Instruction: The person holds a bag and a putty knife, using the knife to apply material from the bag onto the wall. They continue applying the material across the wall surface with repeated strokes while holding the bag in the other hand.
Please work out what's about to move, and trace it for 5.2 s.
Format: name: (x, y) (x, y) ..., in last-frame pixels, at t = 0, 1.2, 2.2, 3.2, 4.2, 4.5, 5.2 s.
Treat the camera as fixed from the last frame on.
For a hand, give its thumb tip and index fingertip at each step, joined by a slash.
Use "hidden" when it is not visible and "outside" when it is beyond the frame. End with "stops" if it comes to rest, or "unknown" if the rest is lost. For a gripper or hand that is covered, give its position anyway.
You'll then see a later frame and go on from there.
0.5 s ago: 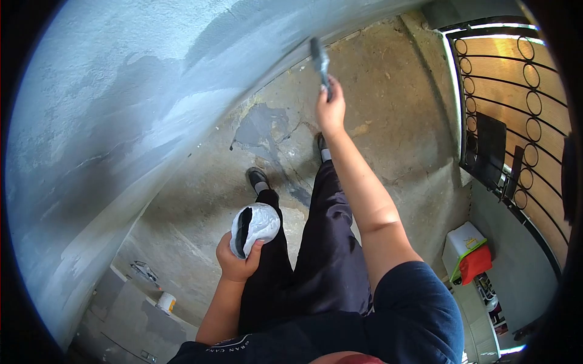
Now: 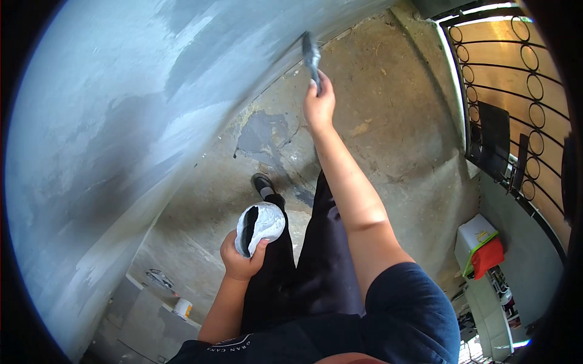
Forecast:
gray paint-covered brush: (312, 61) (391, 31) (327, 55) (241, 96) (457, 302) (501, 285) (481, 220)
open silver-white paint bag: (260, 227) (339, 186) (316, 198) (218, 253) (127, 338) (141, 361) outside
left hand: (265, 239)/(251, 232) (347, 200)/(329, 191) (327, 212)/(307, 203) (225, 263)/(212, 256) (141, 350)/(132, 335) outside/(151, 356) outside
right hand: (309, 85)/(315, 74) (382, 50)/(386, 41) (341, 90)/(339, 71) (264, 126)/(260, 105) (447, 315)/(443, 311) (476, 308)/(475, 301) (474, 242)/(471, 230)

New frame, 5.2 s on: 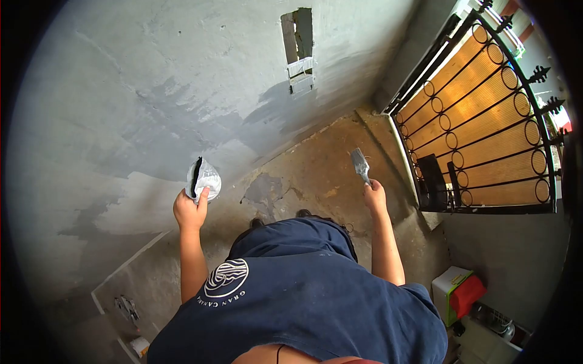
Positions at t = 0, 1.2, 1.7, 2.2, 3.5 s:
gray paint-covered brush: (363, 169) (271, 111) (265, 113) (257, 120) (259, 113)
open silver-white paint bag: (203, 180) (166, 208) (171, 208) (166, 217) (162, 224)
left hand: (207, 188)/(198, 190) (170, 215)/(164, 214) (175, 217)/(169, 216) (170, 225)/(164, 225) (166, 231)/(162, 233)
right hand: (365, 182)/(364, 181) (269, 129)/(274, 119) (266, 127)/(271, 117) (261, 131)/(265, 121) (263, 125)/(269, 115)

